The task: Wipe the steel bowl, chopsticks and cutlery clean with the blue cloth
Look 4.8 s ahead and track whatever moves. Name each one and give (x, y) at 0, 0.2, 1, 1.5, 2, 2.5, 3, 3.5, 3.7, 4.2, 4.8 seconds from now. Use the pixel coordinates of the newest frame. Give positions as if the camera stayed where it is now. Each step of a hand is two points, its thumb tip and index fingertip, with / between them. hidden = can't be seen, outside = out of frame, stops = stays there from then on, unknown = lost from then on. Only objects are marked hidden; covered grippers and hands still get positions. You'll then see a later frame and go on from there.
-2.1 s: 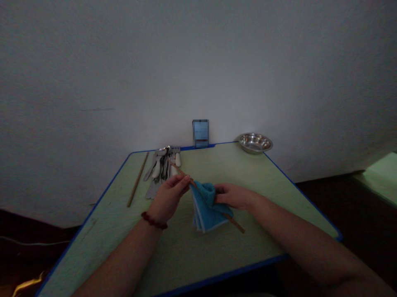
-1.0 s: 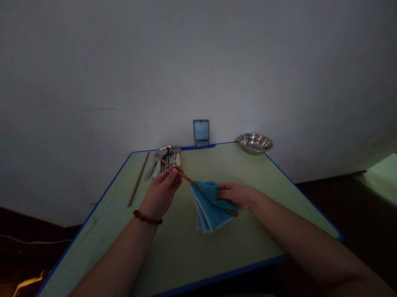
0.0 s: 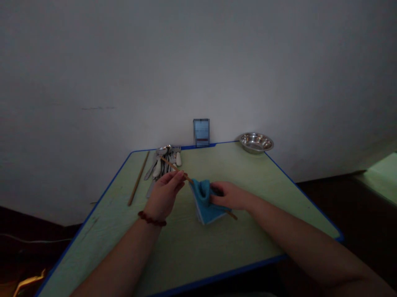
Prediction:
blue cloth: (207, 201) (207, 201) (209, 203) (212, 203) (210, 203) (208, 197) (210, 201) (214, 200) (213, 199) (208, 191) (213, 196)
wooden chopstick: (195, 185) (195, 185) (193, 182) (193, 182) (191, 180) (187, 179) (187, 178) (187, 177) (185, 176) (180, 174) (180, 174)
left hand: (183, 173)/(184, 175) (184, 173)/(184, 175) (178, 172)/(179, 171) (176, 172)/(177, 169) (177, 173)/(176, 171) (176, 172)/(174, 171) (174, 171)/(174, 168) (171, 169)/(170, 167) (171, 169)/(170, 167) (166, 168)/(167, 167) (164, 168)/(164, 165)
right hand: (207, 200)/(203, 197) (207, 199)/(203, 197) (208, 194)/(203, 196) (210, 192)/(207, 195) (209, 194)/(204, 195) (210, 197)/(208, 194) (209, 192)/(205, 195) (213, 189)/(208, 193) (211, 191)/(205, 191) (211, 195)/(207, 189) (212, 189)/(206, 188)

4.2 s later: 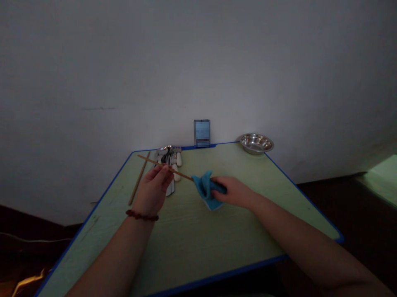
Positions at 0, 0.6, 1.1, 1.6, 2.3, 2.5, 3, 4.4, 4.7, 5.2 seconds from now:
blue cloth: (208, 191) (213, 196) (218, 192) (217, 182) (218, 169) (219, 166) (220, 167) (219, 171) (217, 172) (215, 177)
wooden chopstick: (181, 174) (180, 174) (178, 171) (172, 168) (177, 168) (174, 166) (174, 165) (176, 167) (175, 169) (177, 171)
left hand: (167, 168)/(168, 167) (165, 167)/(165, 165) (160, 167)/(160, 164) (155, 166)/(155, 164) (158, 168)/(158, 166) (158, 167)/(158, 165) (160, 166)/(159, 164) (159, 168)/(159, 166) (163, 168)/(159, 166) (175, 172)/(157, 161)
right hand: (212, 195)/(208, 189) (213, 189)/(207, 188) (218, 183)/(213, 186) (218, 175)/(214, 175) (225, 172)/(219, 163) (225, 167)/(221, 162) (226, 165)/(220, 164) (229, 161)/(218, 163) (229, 159)/(216, 165) (219, 176)/(216, 173)

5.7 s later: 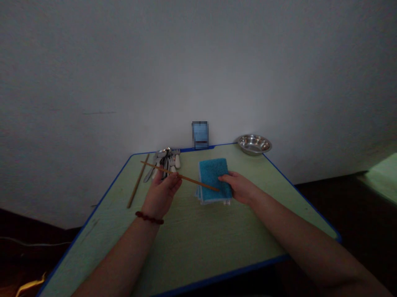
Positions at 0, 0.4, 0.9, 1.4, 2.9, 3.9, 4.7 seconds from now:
blue cloth: (215, 180) (220, 175) (234, 177) (262, 188) (281, 186) stops
wooden chopstick: (178, 175) (183, 179) (198, 183) (218, 173) (244, 167) (246, 163) (248, 162)
left hand: (177, 175)/(170, 166) (179, 176)/(177, 172) (197, 175)/(196, 171) (218, 165)/(219, 163) (247, 155)/(244, 153) (258, 182)/(249, 167) (258, 178)/(251, 166)
right hand: (218, 179)/(213, 176) (222, 174)/(218, 171) (237, 175)/(234, 172) (265, 184)/(262, 182) (287, 184)/(284, 181) stops

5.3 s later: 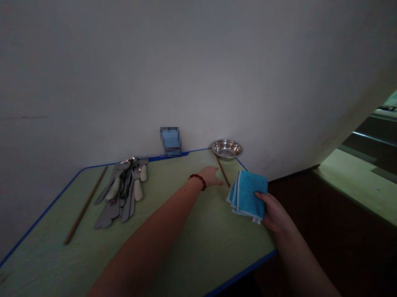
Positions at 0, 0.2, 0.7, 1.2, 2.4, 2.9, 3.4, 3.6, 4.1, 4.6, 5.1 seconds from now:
blue cloth: (249, 195) (247, 196) (235, 194) (194, 197) (189, 192) (192, 188) (193, 186) (194, 181) (195, 171) (179, 179) (176, 190)
wooden chopstick: (87, 203) (87, 203) (87, 203) (87, 203) hidden (61, 193) (108, 185) (129, 188) (152, 202) (163, 213) (162, 217)
left hand: (224, 184)/(219, 171) (205, 175)/(204, 170) (147, 181)/(148, 177) (91, 199)/(92, 195) unknown
right hand: (254, 194)/(250, 189) (250, 194)/(248, 190) (238, 193)/(235, 188) (197, 195)/(192, 190) (193, 189)/(188, 186) (195, 187)/(190, 182) (196, 185)/(193, 181) (196, 181)/(193, 177) (199, 173)/(198, 161) (191, 192)/(178, 176) (179, 206)/(162, 199)

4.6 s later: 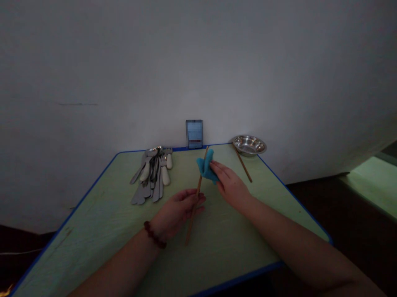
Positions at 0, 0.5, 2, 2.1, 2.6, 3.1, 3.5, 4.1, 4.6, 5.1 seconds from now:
blue cloth: (208, 167) (205, 176) (222, 167) (223, 166) (226, 166) (227, 166) (226, 167) (233, 164) (234, 164) (227, 166)
wooden chopstick: (197, 195) (198, 199) (209, 205) (209, 205) (209, 204) (209, 204) (208, 203) (210, 206) (208, 204) (211, 206)
left hand: (200, 197)/(200, 192) (203, 199)/(202, 192) (210, 209)/(209, 201) (210, 209)/(209, 200) (210, 208)/(209, 199) (209, 207)/(207, 198) (208, 206)/(207, 196) (211, 212)/(210, 201) (209, 209)/(207, 198) (211, 213)/(210, 201)
right hand: (219, 180)/(208, 163) (207, 192)/(193, 184) (225, 170)/(222, 154) (227, 166)/(227, 153) (230, 164)/(230, 154) (231, 164)/(232, 155) (231, 165)/(231, 156) (238, 163)/(239, 155) (239, 162)/(240, 155) (231, 165)/(230, 158)

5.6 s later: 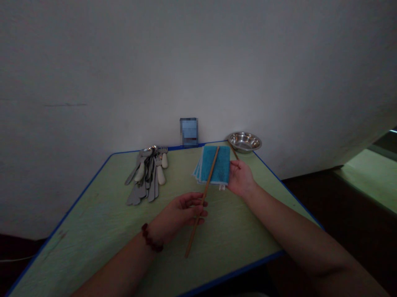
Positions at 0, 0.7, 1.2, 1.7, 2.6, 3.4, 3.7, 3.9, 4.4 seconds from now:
blue cloth: (213, 165) (210, 167) (212, 166) (222, 155) (228, 152) (232, 150) (233, 149) (232, 151) (230, 152)
wooden chopstick: (203, 199) (205, 195) (207, 194) (212, 184) (216, 181) stops
left hand: (206, 209)/(205, 198) (206, 207)/(205, 198) (208, 209)/(205, 203) (204, 211)/(204, 208) (205, 215)/(201, 214) (205, 217)/(205, 217) (205, 217)/(205, 216) (206, 218)/(204, 216) (205, 218)/(201, 214)
right hand: (229, 161)/(219, 158) (218, 163)/(215, 164) (220, 162)/(219, 162) (229, 153)/(229, 155) (235, 149)/(233, 149) stops

